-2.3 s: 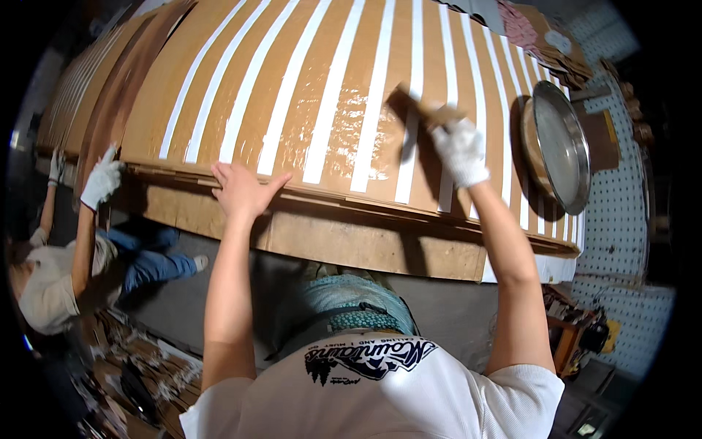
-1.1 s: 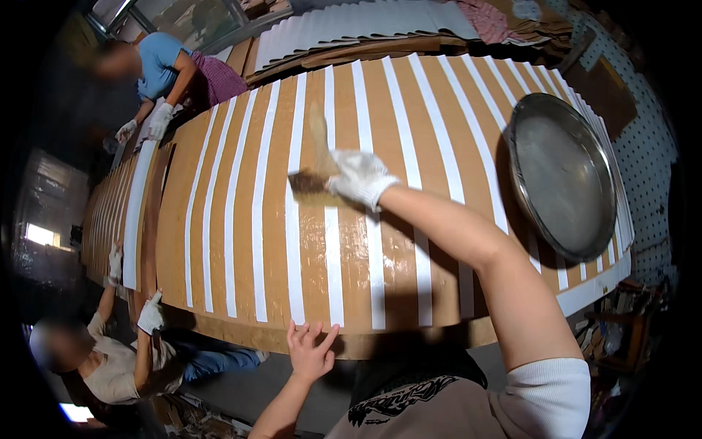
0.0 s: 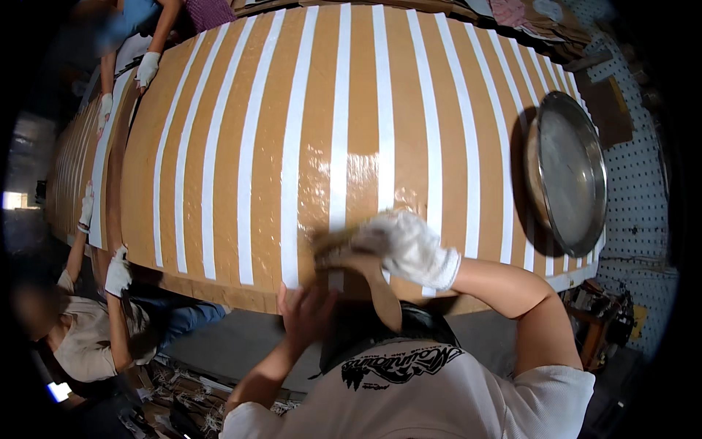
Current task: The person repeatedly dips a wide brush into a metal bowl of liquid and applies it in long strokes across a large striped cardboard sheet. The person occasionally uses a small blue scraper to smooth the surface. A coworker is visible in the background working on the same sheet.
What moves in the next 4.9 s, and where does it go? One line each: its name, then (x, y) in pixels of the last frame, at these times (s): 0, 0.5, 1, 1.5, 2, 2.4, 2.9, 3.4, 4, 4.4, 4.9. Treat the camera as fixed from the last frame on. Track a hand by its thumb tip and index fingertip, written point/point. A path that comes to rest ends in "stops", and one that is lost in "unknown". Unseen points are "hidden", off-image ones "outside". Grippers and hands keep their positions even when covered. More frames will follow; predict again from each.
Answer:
wide wooden-handled brush: (349, 255) (361, 267) (366, 278) (383, 134) (376, 9) (371, 66) (409, 271) (548, 254) (603, 192) (607, 186) (619, 199)
large metal bowl: (568, 173) (568, 173) (568, 173) (568, 173) (568, 173) (568, 173) (568, 173) (568, 173) (559, 173) (570, 173) (589, 179)
left hand: (328, 307)/(335, 294) (321, 305)/(335, 289) (319, 305)/(330, 283) (327, 306)/(329, 286) (315, 321)/(321, 314) (321, 314)/(323, 303) (317, 306)/(319, 283) (367, 303)/(369, 282) (486, 104)/(484, 110) (496, 105)/(497, 114) (534, 109)/(528, 117)
right hand: (366, 244)/(364, 237) (396, 271)/(371, 252) (394, 278)/(380, 264) (404, 144)/(416, 122) (390, 15)/(397, 4) (393, 65)/(387, 54) (434, 279)/(426, 270) (551, 275)/(543, 263) (610, 199)/(604, 184) (616, 195)/(606, 183) (627, 210)/(618, 197)

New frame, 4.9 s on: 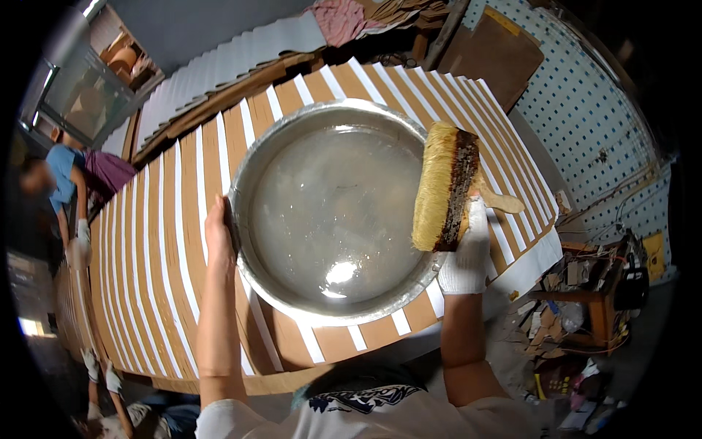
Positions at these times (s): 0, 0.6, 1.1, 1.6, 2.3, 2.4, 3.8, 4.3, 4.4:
wide wooden-handled brush: (452, 188) (471, 179) (370, 201) (414, 142) (158, 290) (160, 289) (176, 317) (179, 339) (175, 331)
left hand: (216, 195)/(235, 196) (208, 213)/(217, 209) (178, 352)/(179, 339) (203, 406)/(197, 397) (205, 386)/(199, 375) (206, 386)/(201, 374) (200, 381)/(197, 373) (197, 384)/(193, 375) (195, 385)/(192, 374)
right hand: (478, 195)/(457, 181) (501, 183)/(481, 169) (370, 205)/(386, 186) (427, 126)/(430, 120) (161, 292)/(163, 279) (163, 291)/(164, 278) (183, 325)/(185, 320) (183, 339)/(177, 337) (180, 335)/(173, 328)

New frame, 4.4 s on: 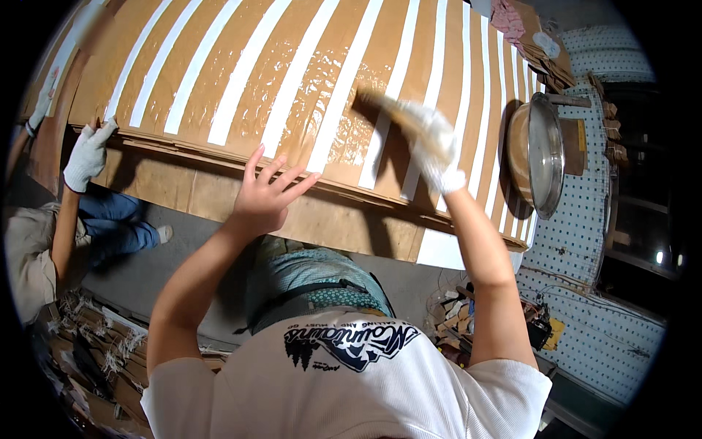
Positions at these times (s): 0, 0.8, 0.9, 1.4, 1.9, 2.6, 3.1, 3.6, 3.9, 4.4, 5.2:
wide wooden-handled brush: (393, 112) (394, 186) (410, 142) (420, 100) outside (449, 128) (450, 168) (447, 181) (437, 187) (453, 37) outside
left hand: (280, 196)/(314, 177) (311, 214)/(346, 186) (313, 212)/(350, 184) (310, 215)/(338, 193) (310, 222)/(325, 206) (305, 213)/(331, 196) (304, 209)/(343, 183) (304, 205)/(343, 181) (307, 211)/(340, 185) (307, 217)/(323, 202) (296, 215)/(312, 202)
right hand: (405, 122)/(400, 107) (414, 180)/(405, 172) (425, 153)/(421, 142) (433, 113)/(442, 105) outside (454, 129)/(452, 123) (454, 176)/(452, 164) (457, 188)/(457, 174) (450, 197)/(454, 188) (460, 48)/(473, 41) outside

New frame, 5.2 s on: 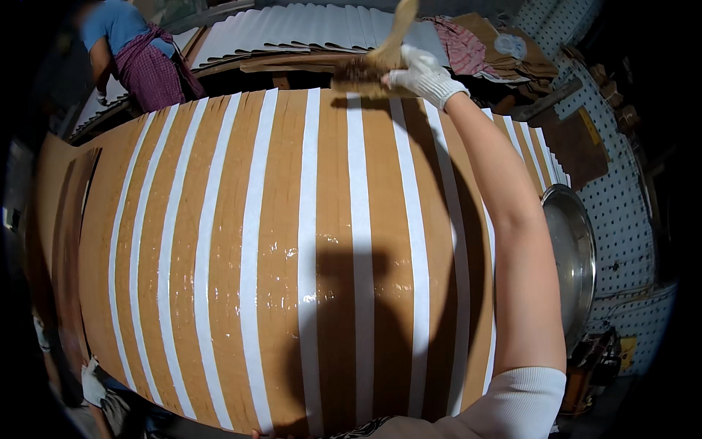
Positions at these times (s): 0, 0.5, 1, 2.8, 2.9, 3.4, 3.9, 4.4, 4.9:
wide wooden-handled brush: (370, 72) (314, 100) (275, 97) (245, 412) (254, 438) (270, 422) (289, 400) (355, 438) outside
left hand: (289, 425)/(297, 419) (286, 432)/(295, 429) (290, 431)/(303, 428) (216, 410)/(187, 400) (220, 408)/(188, 398) (237, 410)/(200, 404) (234, 410)/(205, 408) stops
right hand: (392, 83)/(396, 63) (330, 100)/(334, 78) (290, 89)/(297, 69) (264, 414)/(240, 403) (266, 435)/(245, 428) (289, 426)/(271, 416) (310, 419)/(297, 401) outside/(354, 433) outside/(389, 436)

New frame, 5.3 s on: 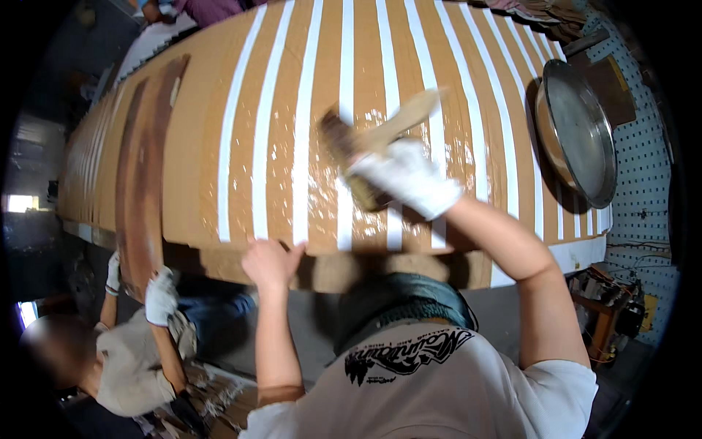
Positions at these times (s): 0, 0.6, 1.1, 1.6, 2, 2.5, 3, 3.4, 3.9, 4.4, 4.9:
wide wooden-handled brush: (358, 151) (398, 9) (389, 10) (419, 9) outside outside (314, 22) (464, 21) (292, 57) (451, 48) (341, 75)
left hand: (306, 245)/(271, 254) (305, 262)/(256, 254) (305, 261)/(271, 265) (306, 261)/(264, 258) (302, 265)/(262, 253) (306, 261)/(259, 255) (303, 260)/(260, 254) (305, 258)/(259, 253) (311, 253)/(258, 248) (307, 250)/(258, 244) (305, 249)/(258, 247)
right hand: (357, 169)/(364, 172) (383, 6)/(393, 11) (392, 1)/(400, 7) (428, 8)/outside outside outside (317, 19)/(322, 15) (457, 7)/(467, 7) (288, 58)/(301, 54) (441, 41)/(453, 46) (343, 79)/(352, 73)

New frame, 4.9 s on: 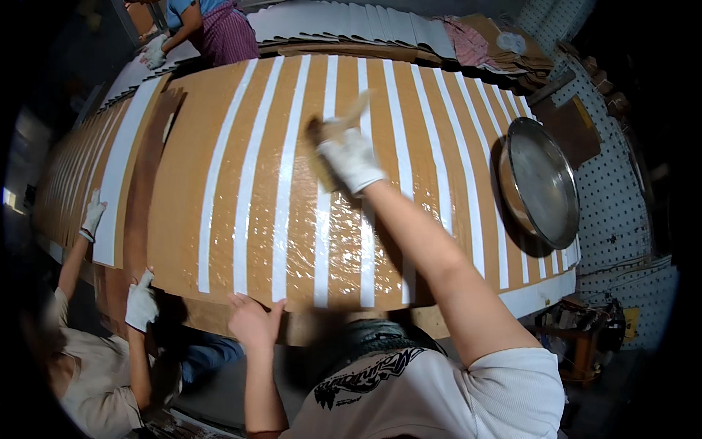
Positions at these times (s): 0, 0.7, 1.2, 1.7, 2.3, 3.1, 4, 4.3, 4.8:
wide wooden-handled brush: (326, 140) (334, 199) (377, 276) (410, 291) (386, 277) (467, 345) (512, 435) (527, 433) (550, 419)
left hand: (283, 303)/(237, 298) (277, 298)/(240, 303) (280, 294)/(244, 301) (282, 292)/(243, 297) (287, 290)/(240, 285) (352, 306)/(339, 288) (573, 368)/(575, 361) (586, 366)/(588, 361) (585, 362)/(585, 356)
right hand: (327, 145)/(336, 139) (341, 210)/(351, 196) (406, 274)/(387, 262) (439, 290)/(420, 275) (404, 282)/(394, 268) (470, 355)/(465, 356) outside outside (552, 431)/(547, 427)

